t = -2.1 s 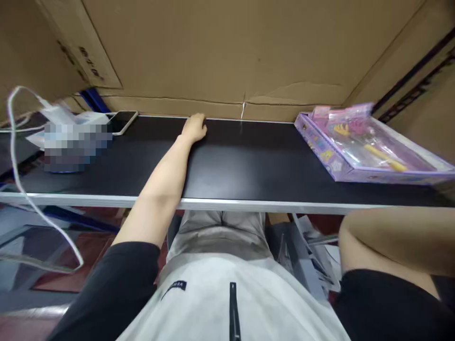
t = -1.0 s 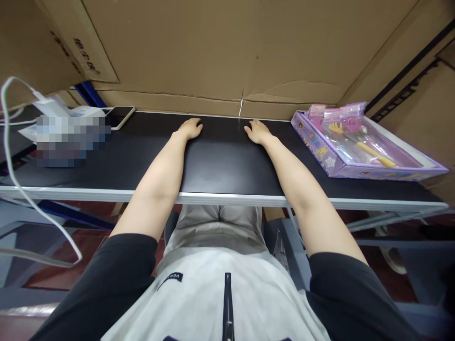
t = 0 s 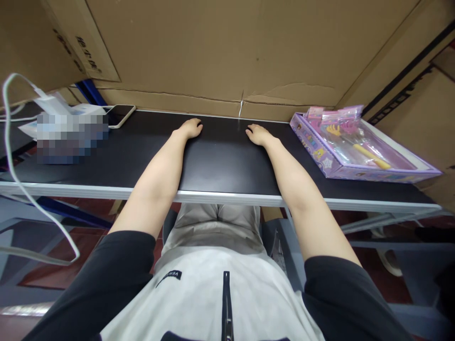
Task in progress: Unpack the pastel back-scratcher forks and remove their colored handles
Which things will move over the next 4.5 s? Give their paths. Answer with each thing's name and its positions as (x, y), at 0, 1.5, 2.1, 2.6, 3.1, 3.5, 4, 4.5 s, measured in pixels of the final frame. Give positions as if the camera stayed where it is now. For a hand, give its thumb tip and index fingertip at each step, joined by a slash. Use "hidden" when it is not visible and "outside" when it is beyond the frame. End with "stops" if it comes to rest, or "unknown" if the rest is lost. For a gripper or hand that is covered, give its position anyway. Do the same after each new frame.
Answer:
pink back-scratcher fork: hidden hidden (339, 86) (289, 109) (253, 125) (252, 122) (248, 124) (252, 124)
clear plastic sleeve: hidden hidden (347, 61) (296, 97) (261, 121) (261, 119) (256, 120) (262, 122)
small pink label card: hidden hidden (361, 12) (317, 73) (291, 108) (291, 111) (279, 110) (285, 112)
left hand: (201, 125)/(199, 121) (201, 126)/(200, 121) (201, 125)/(199, 121) (204, 122)/(206, 123) (223, 133)/(222, 134) (226, 132)/(228, 127) (232, 133)/(230, 134) (236, 133)/(233, 135)
right hand: (246, 131)/(247, 127) (319, 131)/(321, 136) (334, 85)/(349, 70) unknown

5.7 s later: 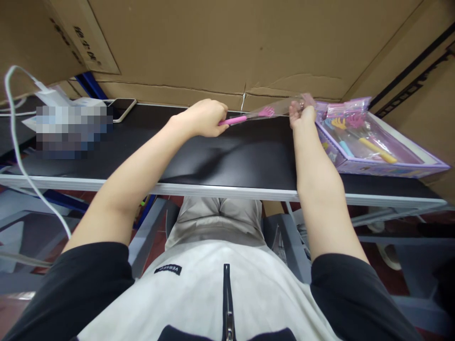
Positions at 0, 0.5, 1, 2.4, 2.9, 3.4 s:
pink back-scratcher fork: (245, 118) (194, 124) (196, 121) stops
clear plastic sleeve: (276, 110) (271, 106) (267, 108) (256, 117) (242, 140) (236, 153)
small pink label card: (308, 100) (313, 86) (306, 85) (285, 85) (246, 95) (236, 108)
left hand: (226, 127)/(220, 127) (193, 136)/(188, 130) (200, 139)/(192, 135) (199, 119)/(191, 121) (238, 102)/(239, 105) (231, 115)/(230, 115)
right hand: (303, 104)/(304, 101) (307, 95)/(303, 91) (298, 88)/(291, 91) (279, 86)/(274, 93) (239, 99)/(247, 103) (235, 113)/(245, 111)

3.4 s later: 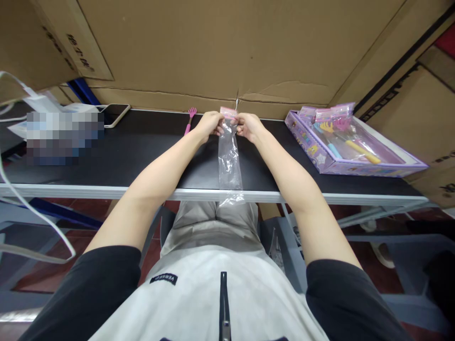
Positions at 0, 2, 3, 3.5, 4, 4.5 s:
clear plastic sleeve: (230, 156) (221, 155) (215, 149) (224, 130) (207, 91) (133, 118)
small pink label card: (228, 113) hidden (281, 129) stops
left hand: (225, 119)/(223, 119) (220, 121)/(220, 124) (221, 118)/(220, 122) (237, 125)/(231, 106) (208, 114)/(208, 93) (145, 124)/(132, 122)

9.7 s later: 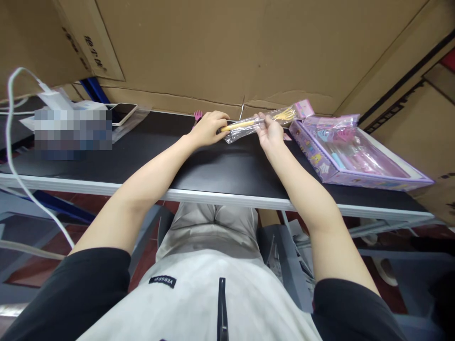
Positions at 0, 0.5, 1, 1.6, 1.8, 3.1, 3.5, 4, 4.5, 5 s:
yellow back-scratcher fork: (256, 121) (241, 121) (206, 111) (199, 121) stops
clear plastic sleeve: (267, 121) (255, 124) (277, 117) (271, 123) (268, 123) (230, 159) (231, 166) (232, 171) (224, 167) (208, 159)
small pink label card: (304, 109) (297, 118) (312, 121) (312, 118) (309, 117) (247, 121) (241, 124) (239, 127) (234, 126) (235, 126)
left hand: (227, 133)/(226, 133) (213, 124)/(213, 125) (189, 116)/(186, 117) (207, 138)/(203, 134) (209, 140)/(204, 136) (230, 122)/(231, 122) (234, 131)/(233, 126) (232, 133)/(237, 125) (226, 135)/(233, 119) (229, 132)/(231, 116)
right hand: (265, 113)/(268, 112) (278, 108)/(273, 114) (310, 119)/(305, 115) (301, 102)/(286, 109) (297, 100)/(283, 109) (237, 124)/(237, 125) (231, 132)/(232, 132) (231, 134)/(231, 134) (237, 122)/(241, 124) (239, 126)/(245, 126)

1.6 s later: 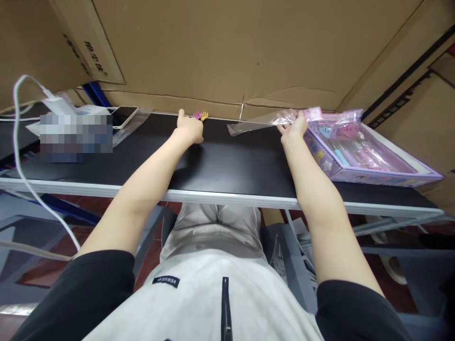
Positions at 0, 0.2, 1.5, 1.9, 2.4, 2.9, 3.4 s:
clear plastic sleeve: (272, 121) (269, 121) (230, 158) (232, 165) (233, 171) (225, 166) (209, 160)
small pink label card: (313, 115) (310, 113) (247, 120) (241, 123) (239, 127) (234, 126) (235, 125)
left hand: (208, 138)/(203, 134) (209, 140)/(205, 136) (230, 122)/(231, 121) (234, 130)/(233, 126) (232, 133)/(236, 124) (227, 135)/(233, 119) (229, 131)/(230, 115)
right hand: (302, 99)/(287, 107) (297, 96)/(283, 106) (237, 123)/(236, 124) (231, 131)/(232, 131) (231, 133)/(231, 133) (237, 121)/(241, 123) (239, 125)/(245, 125)

